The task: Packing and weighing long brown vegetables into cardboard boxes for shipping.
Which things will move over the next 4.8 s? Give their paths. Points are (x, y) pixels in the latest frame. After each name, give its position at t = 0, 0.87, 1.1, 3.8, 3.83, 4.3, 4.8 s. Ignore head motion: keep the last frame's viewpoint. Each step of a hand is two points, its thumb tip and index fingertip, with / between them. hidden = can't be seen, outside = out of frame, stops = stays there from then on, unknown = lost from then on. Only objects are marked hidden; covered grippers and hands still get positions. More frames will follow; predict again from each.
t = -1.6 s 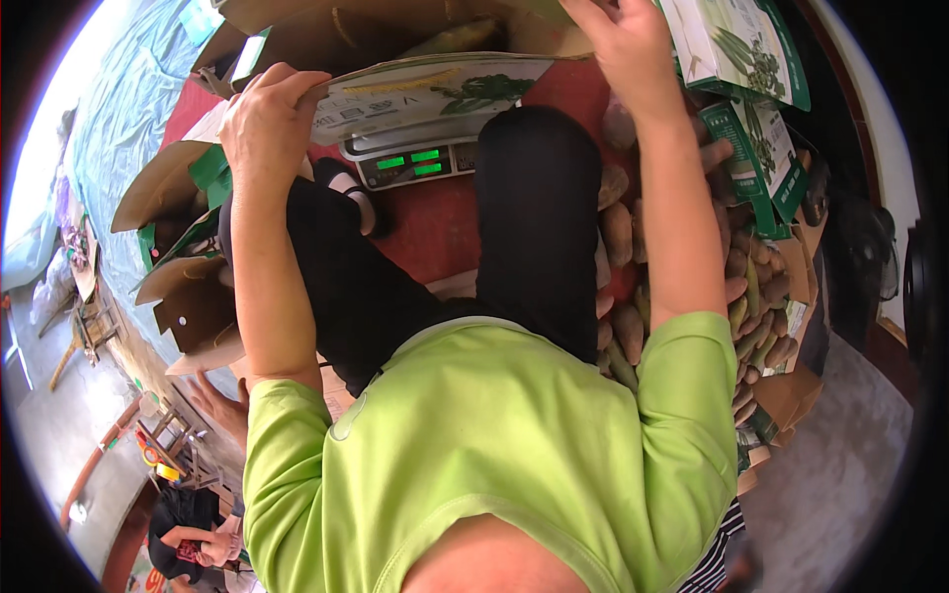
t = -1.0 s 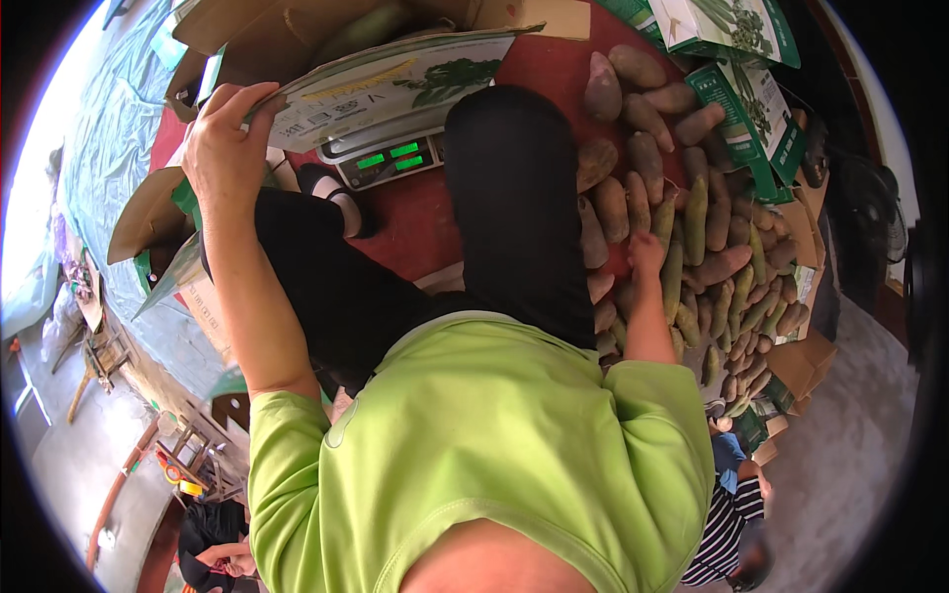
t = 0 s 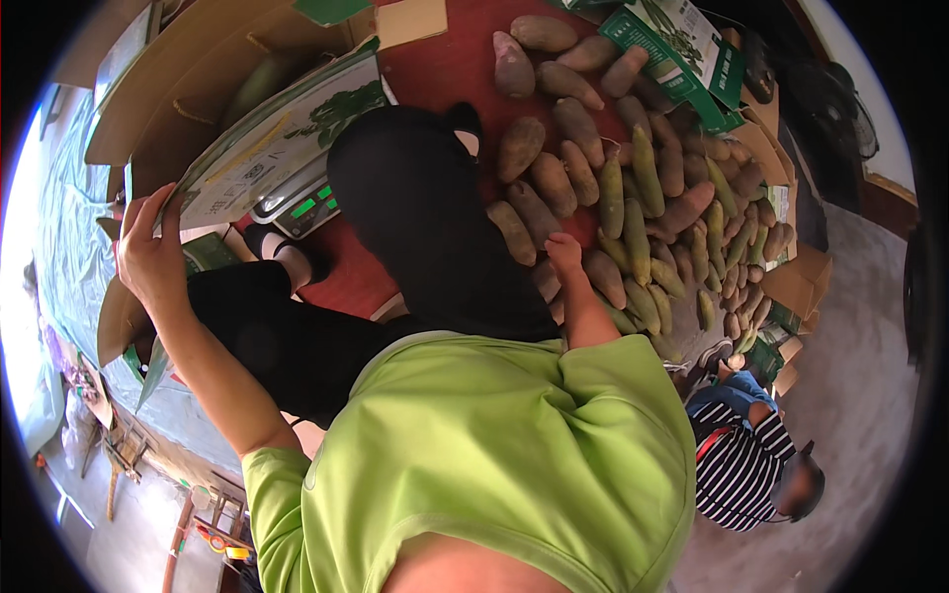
green and white cardboard gift box: (245, 119) (225, 122) (219, 129) stops
green and white cardboard gift box: (136, 326) (136, 326) (136, 326) (328, 453) (335, 463) (339, 473) (339, 473)
left hand: (174, 196)/(170, 187) (178, 208)/(171, 195) (149, 260)/(125, 247) (418, 473)/(418, 480) (419, 476)/(419, 482) (396, 467)/(392, 471) (361, 480)/(359, 482)
right hand: (546, 243)/(551, 235) (515, 127)/(515, 113) (486, 88)/(484, 75) unknown

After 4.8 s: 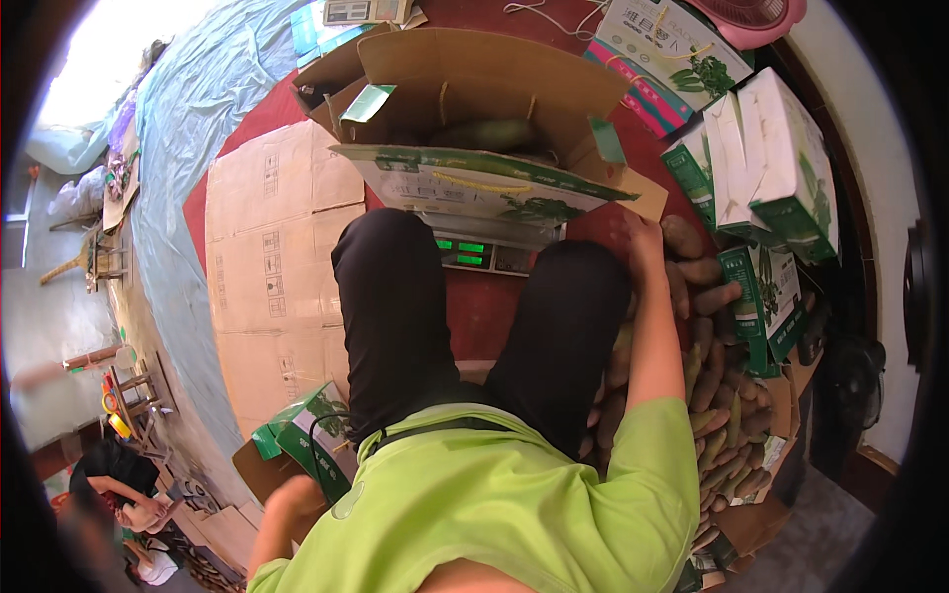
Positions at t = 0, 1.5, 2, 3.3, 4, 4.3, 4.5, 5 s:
green and white cardboard gift box: (486, 141) (398, 128) (241, 329) hidden hidden hidden hidden hidden
green and white cardboard gift box: hidden hidden hidden (658, 586) (658, 586) (681, 426) (664, 423) (662, 423)
left hand: (313, 477)/(308, 476) (272, 165)/(297, 164) (193, 399)/(206, 388) (230, 229)/(234, 210) (517, 174)/(527, 164) (502, 182)/(514, 169) (486, 179)/(497, 166) (516, 197)/(532, 184)
right hand: (624, 212)/(623, 204) (589, 98)/(569, 103) (288, 267)/(291, 263) (677, 142)/(673, 132) (700, 288)/(712, 280) (679, 373)/(688, 371) (707, 413)/(716, 416) (725, 455)/(718, 454)

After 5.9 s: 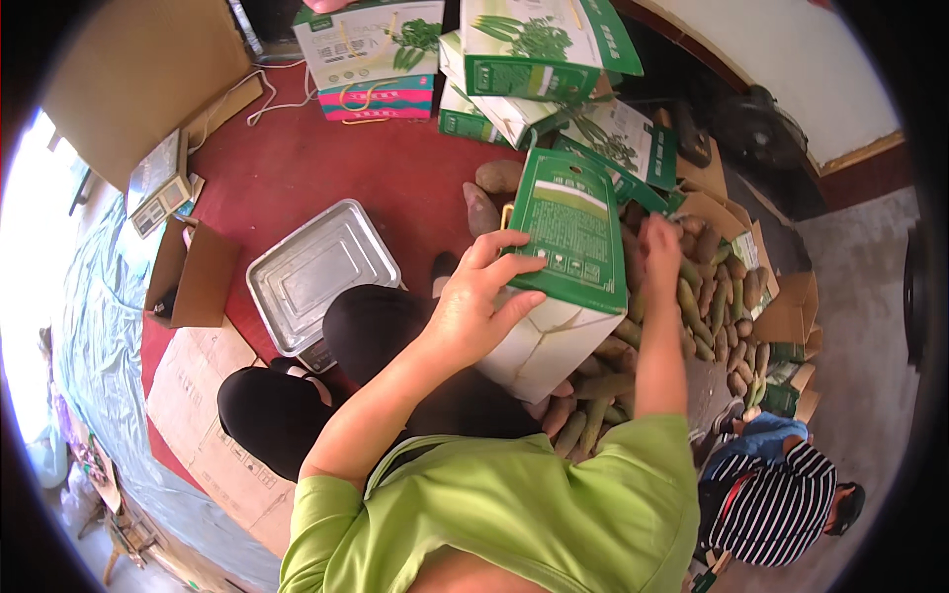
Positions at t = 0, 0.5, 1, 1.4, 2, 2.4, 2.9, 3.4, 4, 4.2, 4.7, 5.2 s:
green and white cardboard gift box: (556, 267) (512, 229) (263, 186) (210, 284) (197, 319) (215, 305) (238, 288) (280, 255) stops
thick brown sweet potato: hidden hidden hidden hidden hidden hidden hidden hidden (463, 360) (463, 354) (474, 352) (523, 275)
left hand: (534, 297)/(539, 263) (505, 330)/(478, 249) (399, 323)/(305, 258) (277, 327)/(237, 315) (314, 340)/(291, 296) (303, 339)/(285, 296) (234, 331)/(235, 330) (239, 307)/(235, 298) (224, 311)/(219, 304) (225, 308)/(219, 302) (228, 309)/(224, 302) (238, 316)/(233, 311)
right hand: (642, 228)/(638, 217) (583, 264)/(555, 256) (414, 86)/(391, 98) (208, 191)/(219, 209) (224, 212)/(232, 227) (289, 187)/(298, 196) (305, 222)/(307, 201) (408, 162)/(405, 167) (484, 335)/(484, 327) (465, 361)/(469, 336) (469, 369)/(475, 338) (544, 280)/(558, 256)

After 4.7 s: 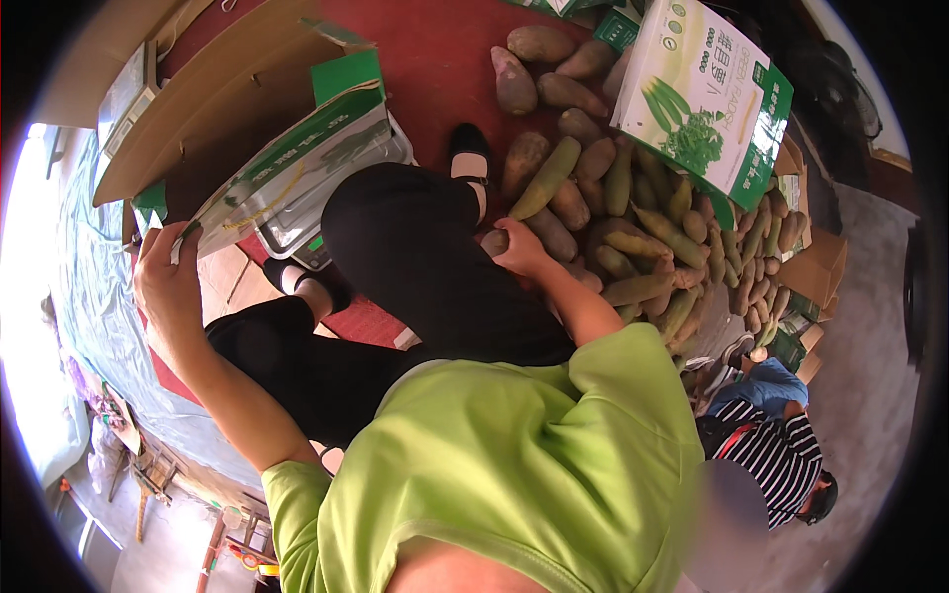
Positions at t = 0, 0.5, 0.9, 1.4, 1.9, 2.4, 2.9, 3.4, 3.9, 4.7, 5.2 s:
green and white cardboard gift box: (252, 141) (237, 149) (230, 169) (217, 176) (245, 157) (250, 146) (238, 144) (241, 156) (233, 161) (254, 142) (257, 140)
green and white cardboard gift box: (701, 104) (701, 104) (701, 104) (701, 104) (701, 104) (701, 104) (701, 104) (701, 104) (701, 104) (701, 104) (776, 96)
thick brown sweet potato: (497, 242) (571, 162) (275, 26) hidden hidden hidden hidden hidden hidden hidden hidden
long greenish vegetable: (546, 178) (546, 178) (546, 178) (546, 178) (546, 178) (544, 177) (553, 166) (332, 7) (312, 53) (297, 95) (297, 95)
left hand: (189, 231)/(183, 224) (199, 239)/(194, 234) (206, 242)/(199, 236) (215, 256)/(209, 250) (209, 254)/(203, 246) (200, 244)/(195, 237) (202, 244)/(198, 236) (199, 241)/(193, 232) (200, 240)/(195, 231) (192, 239)/(188, 235) (190, 238)/(185, 234)
right hand: (491, 261)/(499, 224) (599, 174)/(616, 147) outside (303, 149)/(301, 127) (447, 32)/(441, 6) (528, 200)/(549, 198) (553, 179)/(556, 182) (405, 61)/(410, 5) (276, 93)/(265, 82) (673, 182)/(675, 179) (693, 164)/(697, 169)

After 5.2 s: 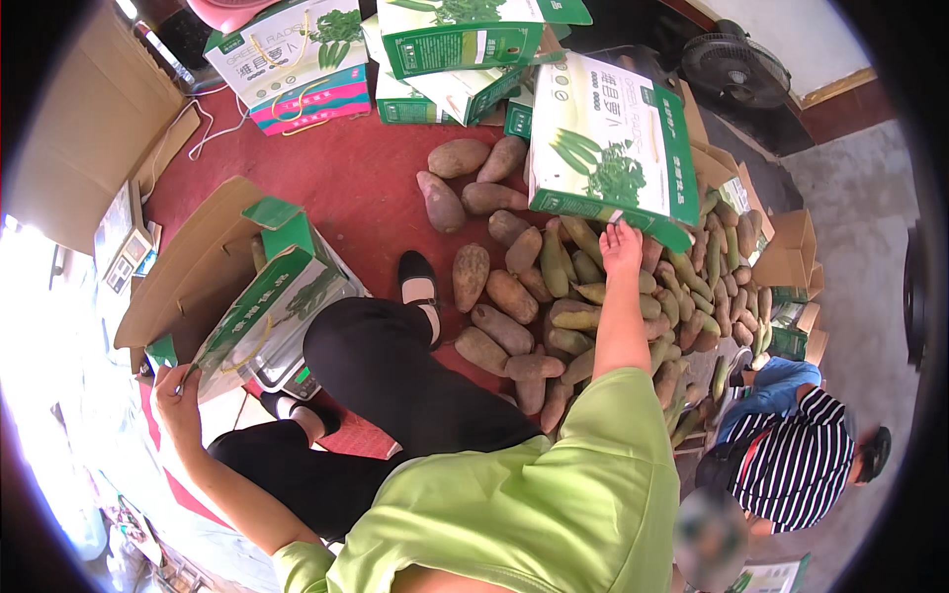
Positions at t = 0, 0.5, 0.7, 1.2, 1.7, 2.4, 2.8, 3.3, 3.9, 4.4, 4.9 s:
green and white cardboard gift box: (234, 296) (230, 298) (230, 299) (223, 300) (221, 292) (235, 282) (237, 290) (231, 290) (222, 315) (214, 330) (225, 299)
green and white cardboard gift box: (611, 145) (654, 151) (698, 157) outside outside hidden hidden hidden (423, 28) stops
yellowish-brown long vegetable: hidden hidden hidden hidden hidden hidden hidden (605, 331) (517, 259) (182, 296) hidden
right hand: (622, 223)/(628, 225) (695, 211)/(700, 213) (731, 230)/(733, 231) (706, 57)/(708, 61) (522, 7)/outside (547, 247)/(546, 236) (593, 333)/(599, 312) (593, 336)/(616, 321) (536, 251)/(544, 220) (162, 279)/(143, 231) (261, 256)/(254, 235)

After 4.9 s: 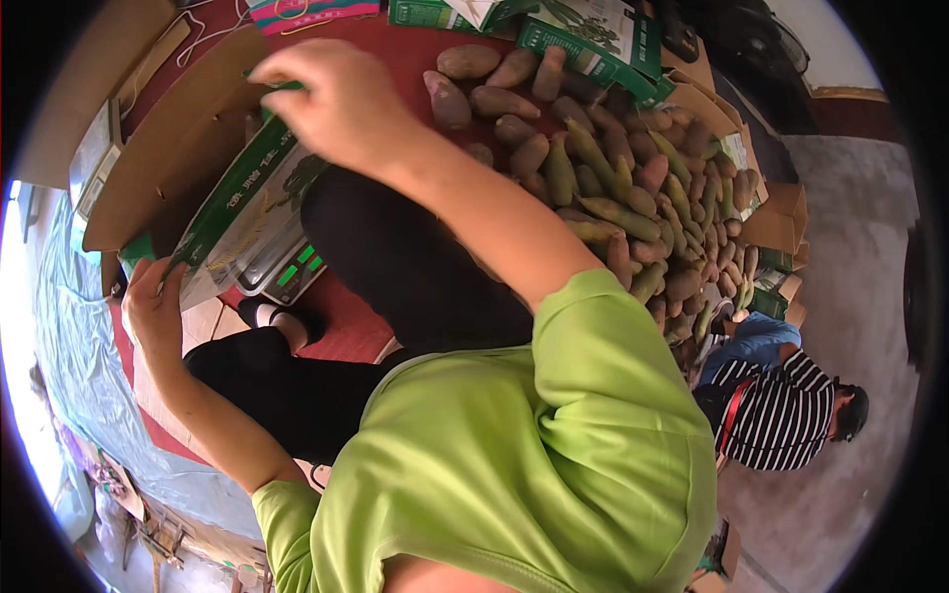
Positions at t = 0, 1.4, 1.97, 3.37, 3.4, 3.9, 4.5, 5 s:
green and white cardboard gift box: (215, 170) (220, 168) (208, 179) (217, 189) (215, 191) (207, 187) (212, 180) (220, 171)
small brown sweet potato: (618, 259) (597, 229) (210, 84) hidden hidden hidden hidden hidden
long greenish vegetable: hidden hidden hidden (625, 186) (624, 183) (632, 152) (211, 121) hidden
right hand: (276, 98)/(272, 75) (601, 214)/(616, 199) (301, 3)/outside (641, 211)/(641, 194) (641, 210)/(643, 193) (666, 155)/(677, 144) (247, 79)/(251, 59) (461, 93)/(459, 82)

